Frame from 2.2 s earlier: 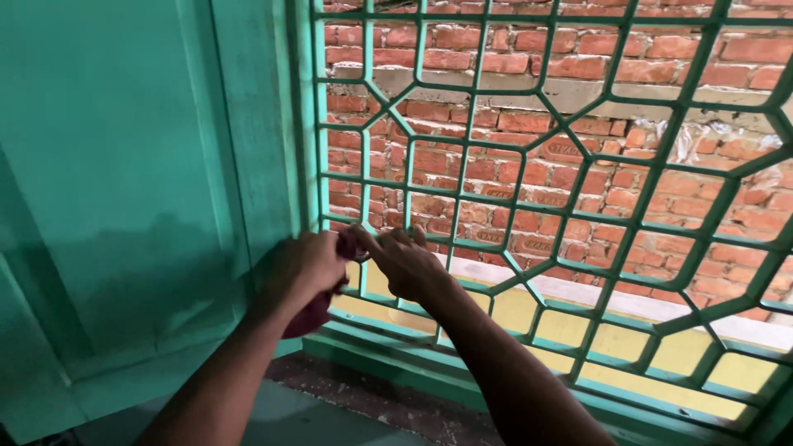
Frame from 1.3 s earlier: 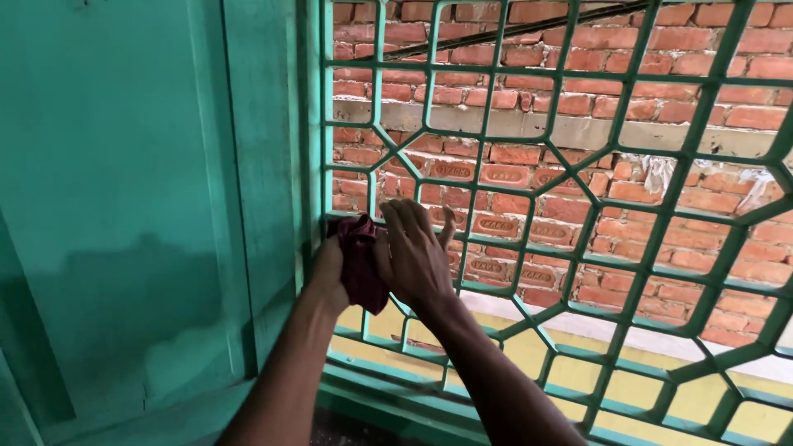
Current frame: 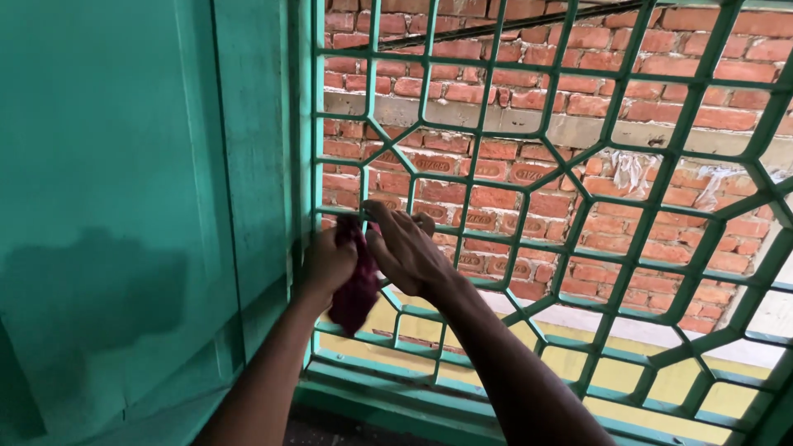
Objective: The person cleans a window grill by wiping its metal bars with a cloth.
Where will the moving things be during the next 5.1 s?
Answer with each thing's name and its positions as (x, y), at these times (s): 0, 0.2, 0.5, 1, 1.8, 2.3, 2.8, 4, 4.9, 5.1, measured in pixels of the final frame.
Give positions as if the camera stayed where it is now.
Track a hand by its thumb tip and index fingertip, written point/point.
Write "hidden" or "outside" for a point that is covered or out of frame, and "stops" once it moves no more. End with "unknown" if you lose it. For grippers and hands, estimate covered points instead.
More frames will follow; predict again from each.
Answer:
maroon cloth: (356, 285) (351, 241) (327, 319) (333, 322) (299, 335) (324, 305) (313, 295) (312, 236) (282, 245) (280, 245)
left hand: (349, 232)/(359, 232) (343, 211)/(354, 202) (338, 251)/(345, 246) (332, 257)/(333, 258) (315, 289)/(334, 281) (296, 293)/(296, 250) (327, 281)/(309, 259) (281, 211)/(291, 197) (277, 212)/(267, 210) (284, 205)/(267, 210)
right hand: (374, 231)/(368, 217) (372, 229)/(362, 212) (372, 232)/(356, 214) (373, 241)/(363, 213) (367, 260)/(362, 217) (326, 297)/(349, 255) (364, 283)/(379, 258) (266, 261)/(276, 231) (278, 230)/(300, 229) (289, 228)/(301, 232)

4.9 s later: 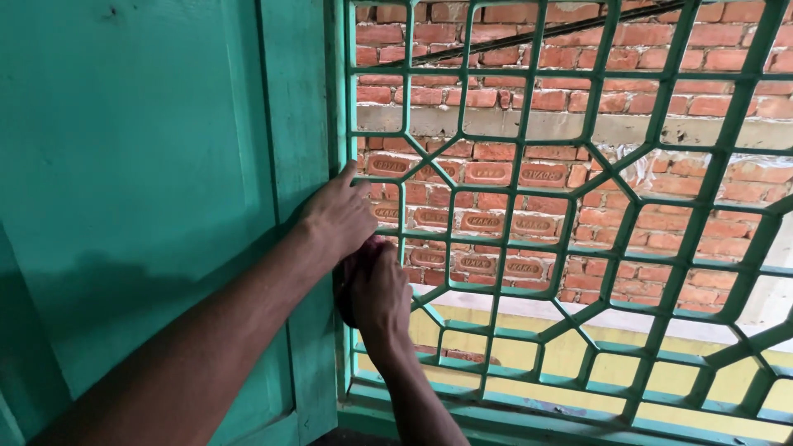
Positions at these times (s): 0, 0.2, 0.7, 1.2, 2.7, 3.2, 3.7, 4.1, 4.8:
maroon cloth: (357, 265) (353, 265) (365, 259) (377, 250) (362, 275) (357, 274) (346, 284) (350, 284) (360, 281)
left hand: (349, 231)/(338, 230) (361, 224)/(343, 230) (367, 226)/(345, 229) (355, 236)/(338, 236) (355, 231)/(354, 232) (345, 240)/(339, 231) (354, 240)/(348, 234) stops
right hand: (355, 250)/(370, 247) (363, 247)/(371, 250) (383, 247)/(379, 237) (387, 223)/(377, 211) (363, 268)/(369, 247) (369, 270)/(356, 246) (364, 250)/(376, 241) (364, 243)/(375, 245) (375, 260)/(369, 240)

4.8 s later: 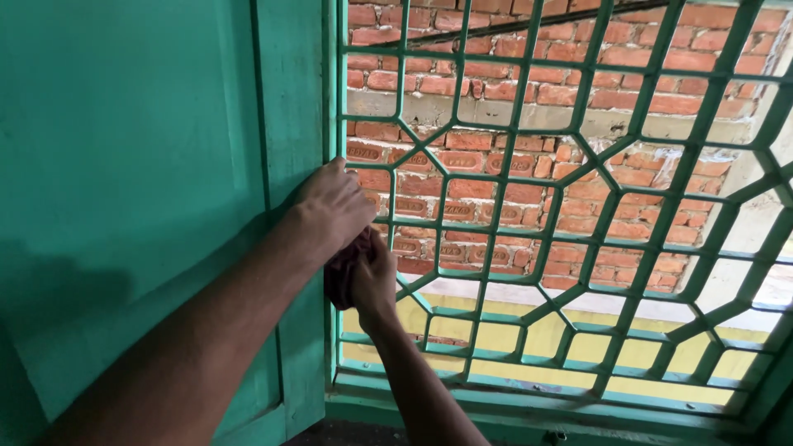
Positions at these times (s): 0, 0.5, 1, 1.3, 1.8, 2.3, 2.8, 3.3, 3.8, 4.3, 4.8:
maroon cloth: (343, 270) (339, 282) (353, 293) (357, 336) (375, 249) (387, 280) (383, 282) (397, 292) (385, 291) (378, 272) (361, 248)
left hand: (340, 229)/(333, 222) (340, 232)/(332, 223) (339, 234)/(333, 228) (357, 234)/(355, 230) (388, 276)/(358, 245) (387, 256)/(370, 234) (391, 269)/(380, 239) (389, 291)/(385, 248) (385, 259)/(351, 236) (429, 293)/(340, 252) (374, 259)/(344, 239)
right hand: (359, 248)/(351, 228) (349, 264)/(346, 240) (355, 268)/(363, 259) (369, 312)/(360, 296) (377, 298)/(375, 253) (449, 261)/(445, 243) (450, 240)/(459, 211) (416, 280)/(409, 254) (408, 287)/(415, 257) (404, 251)/(407, 243) (443, 244)/(454, 228)

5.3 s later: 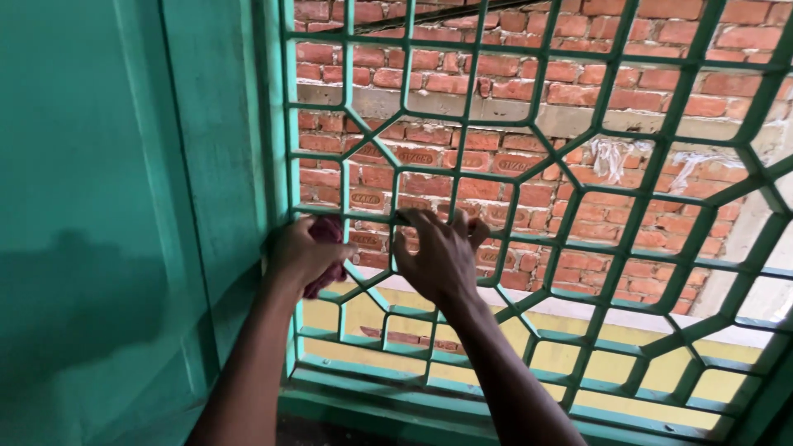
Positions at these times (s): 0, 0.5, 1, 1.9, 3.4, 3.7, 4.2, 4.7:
maroon cloth: (325, 248) (326, 247) (327, 231) (322, 253) (332, 264) (330, 249) (317, 262) (373, 258)
left hand: (353, 251)/(337, 241) (334, 238)/(337, 228) (327, 234)/(315, 234) (334, 252)/(339, 243) (346, 245)/(350, 237) (328, 262)/(329, 236) (324, 258)/(328, 253) (387, 257)/(381, 246)
right hand: (398, 241)/(402, 215) (405, 251)/(405, 218) (411, 257)/(411, 217) (402, 266)/(405, 220) (377, 263)/(361, 213) (381, 258)/(357, 211) (384, 249)/(357, 208) (404, 250)/(385, 213)

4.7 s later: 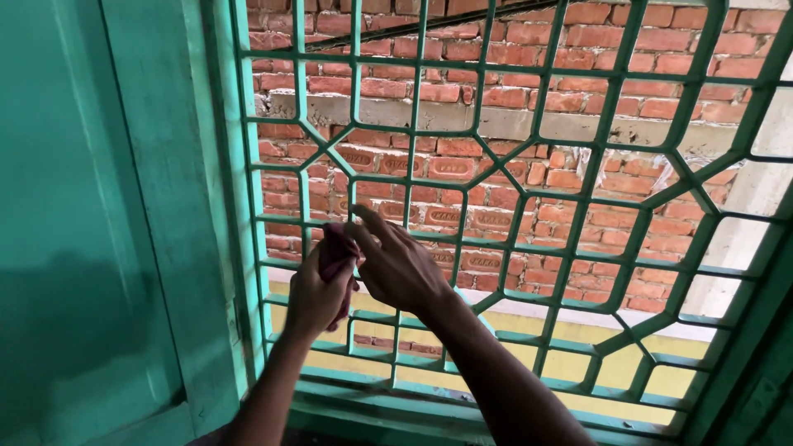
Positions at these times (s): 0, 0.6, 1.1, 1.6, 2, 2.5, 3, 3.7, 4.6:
maroon cloth: (338, 263) (338, 278) (343, 273) (347, 268) (350, 267) (341, 283) (330, 290) (351, 291) (338, 277)
left hand: (351, 262)/(347, 251) (351, 269)/(346, 281) (344, 273)/(343, 272) (333, 282)/(337, 284) (323, 284)/(328, 279) (343, 295)/(340, 292) (333, 295)/(335, 294) (353, 263)/(347, 268) (341, 238)/(350, 239)
right hand: (364, 253)/(343, 219) (355, 242)/(352, 221) (363, 241)/(348, 220) (369, 244)/(349, 223) (365, 244)/(353, 223) (363, 246)/(356, 222) (371, 249)/(356, 222) (348, 249)/(346, 229) (342, 243)/(341, 208)

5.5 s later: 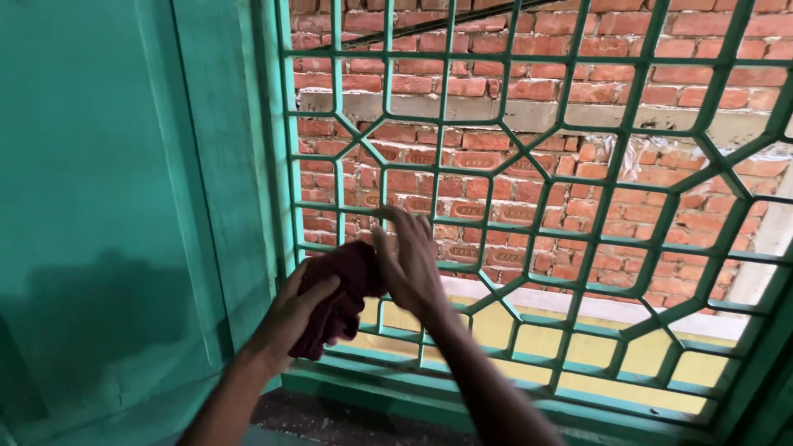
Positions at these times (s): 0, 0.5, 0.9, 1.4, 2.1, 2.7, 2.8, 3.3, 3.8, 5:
maroon cloth: (341, 287) (369, 274) (325, 229) (317, 269) (314, 273) (313, 273) (319, 268) (336, 310) (343, 309) (352, 310)
left hand: (336, 275)/(342, 266) (354, 312)/(342, 279) (317, 196)/(313, 193) (320, 210)/(317, 206) (322, 208)/(315, 208) (324, 204)/(314, 203) (322, 203)/(313, 204) (320, 204)/(316, 207) (318, 203)/(310, 208) (304, 230)/(309, 191)
right hand: (377, 234)/(381, 211) (360, 270)/(376, 252) (329, 236)/(338, 216) (334, 236)/(342, 236) (335, 238)/(340, 237) (335, 233)/(340, 224) (335, 252)/(331, 227) (340, 267)/(333, 254) stops

